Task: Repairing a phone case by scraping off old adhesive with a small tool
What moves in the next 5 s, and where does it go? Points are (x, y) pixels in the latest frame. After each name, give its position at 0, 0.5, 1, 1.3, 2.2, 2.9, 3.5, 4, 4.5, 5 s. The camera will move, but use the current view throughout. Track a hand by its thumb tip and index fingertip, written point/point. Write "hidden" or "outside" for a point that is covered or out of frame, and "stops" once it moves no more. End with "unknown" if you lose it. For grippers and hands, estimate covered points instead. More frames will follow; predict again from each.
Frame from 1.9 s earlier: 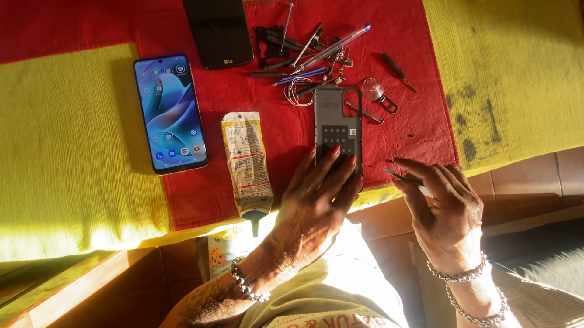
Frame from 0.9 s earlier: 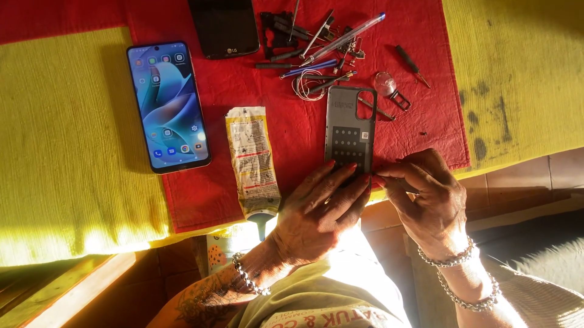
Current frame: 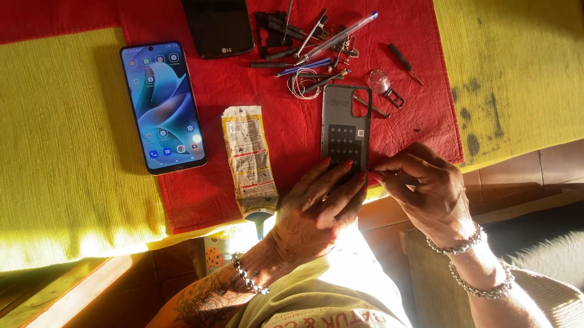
left hand: (346, 206)/(367, 185) (348, 198)/(366, 184) (342, 204)/(366, 185) (341, 202)/(366, 183) (342, 202)/(366, 183) (343, 199)/(365, 184) (346, 200)/(365, 182) (346, 200)/(364, 185) (346, 202)/(366, 184) (357, 200)/(366, 188)
right hand: (376, 172)/(377, 172) (378, 165)/(376, 164) (375, 169)/(373, 166) (375, 166)/(374, 166) (376, 168)/(375, 167) (378, 165)/(375, 165) (376, 162)/(376, 162) (376, 166)/(375, 163) (379, 159)/(378, 162) (382, 160)/(381, 154)

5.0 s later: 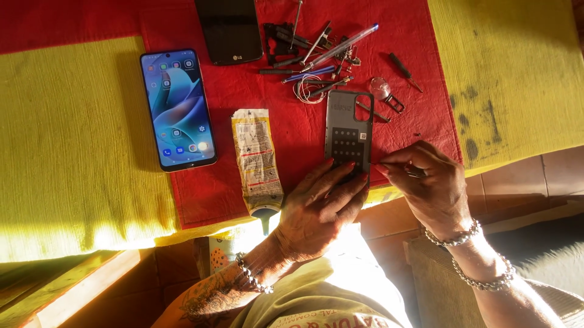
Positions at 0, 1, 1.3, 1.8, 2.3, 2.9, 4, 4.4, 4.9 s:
small metal scraping tool: (403, 171) (378, 166) (378, 158) (378, 159) (384, 151) (375, 152) (393, 206) stops
left hand: (361, 197)/(369, 186) (349, 199)/(368, 183) (353, 194)/(371, 180) (347, 200)/(369, 185) (356, 194)/(365, 190) (344, 200)/(368, 182) (351, 212)/(366, 190) (363, 203)/(366, 192) (365, 204)/(366, 191)
right hand: (384, 161)/(383, 156) (367, 155)/(378, 162) (375, 153)/(377, 154) (370, 153)/(376, 154) (376, 151)/(383, 150) (369, 148)/(382, 151) (376, 192)/(370, 191) (377, 190)/(373, 189) (376, 189)/(369, 186)

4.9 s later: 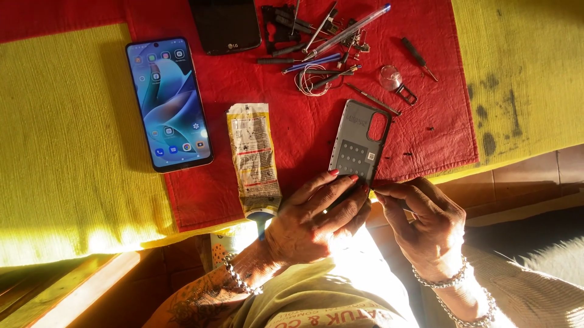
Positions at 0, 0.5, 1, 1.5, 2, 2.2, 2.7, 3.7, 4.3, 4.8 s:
left hand: (371, 209)/(372, 195) (364, 210)/(372, 200) (360, 208)/(371, 200) (365, 207)/(370, 199) (357, 213)/(367, 204) (357, 211)/(367, 203) (365, 211)/(369, 203) (361, 212)/(366, 206) stops

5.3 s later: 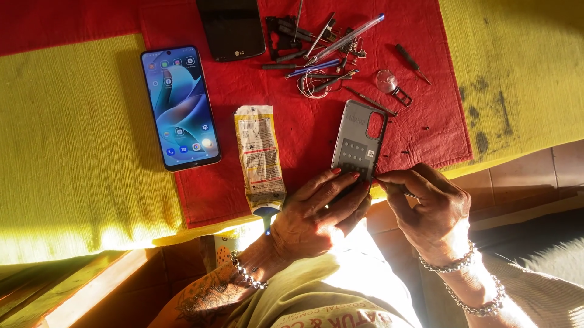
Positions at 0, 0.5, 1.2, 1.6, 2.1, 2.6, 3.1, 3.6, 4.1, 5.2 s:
small metal scraping tool: (405, 194) (397, 179) (393, 165) (382, 176) (389, 173) (379, 172) (383, 176) (375, 180) (386, 169) (407, 182)
left hand: (363, 206)/(367, 199) (365, 201)/(370, 195) (365, 201)/(364, 194) (364, 200)/(367, 186) (366, 204)/(366, 197) (365, 205)/(369, 196) (365, 202)/(368, 196) (363, 202)/(370, 194) (365, 204)/(369, 197) (362, 210)/(371, 199)
right hand: (387, 178)/(382, 180) (375, 178)/(377, 172) (388, 165)/(396, 163) (372, 175)/(383, 173) (376, 179)/(382, 171) (370, 175)/(376, 170) (376, 181)/(379, 172) (376, 176)/(380, 175) (387, 167)/(393, 171) (395, 167)/(384, 165)

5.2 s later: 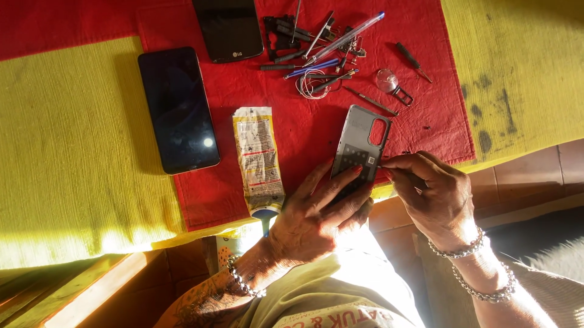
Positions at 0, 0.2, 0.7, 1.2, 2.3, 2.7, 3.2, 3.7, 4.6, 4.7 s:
left hand: (362, 212)/(371, 201) (358, 211)/(371, 201) (364, 214)/(374, 199) (365, 213)/(373, 200) (371, 216)/(373, 201) (370, 215)/(374, 202) (372, 215)/(376, 199) (373, 215)/(374, 200) (376, 221)/(373, 201) (375, 220)/(373, 200)

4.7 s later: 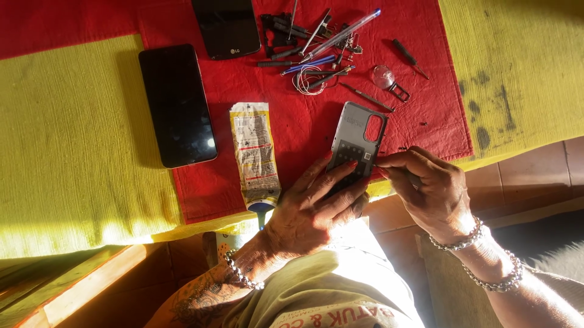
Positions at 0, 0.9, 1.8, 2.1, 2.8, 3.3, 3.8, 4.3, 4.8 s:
small metal scraping tool: (407, 179) (408, 180) (407, 180) (407, 180) (407, 181) (406, 185) (385, 184) (403, 184) (393, 192)
left hand: (368, 213)/(367, 194) (362, 207)/(368, 192) (367, 212)/(366, 195) (369, 206)/(367, 192) (369, 204)/(368, 190) (368, 206)/(367, 192) (362, 195)/(365, 192) (359, 200)/(366, 194) (359, 199)/(367, 196)
right hand: (388, 165)/(377, 163) (385, 169)/(374, 169) (386, 168)/(377, 167) (385, 169)/(374, 169) (382, 172)/(371, 170) (380, 180)/(373, 177) (370, 182)/(369, 176) (388, 179)/(388, 178) (382, 182)/(371, 170)

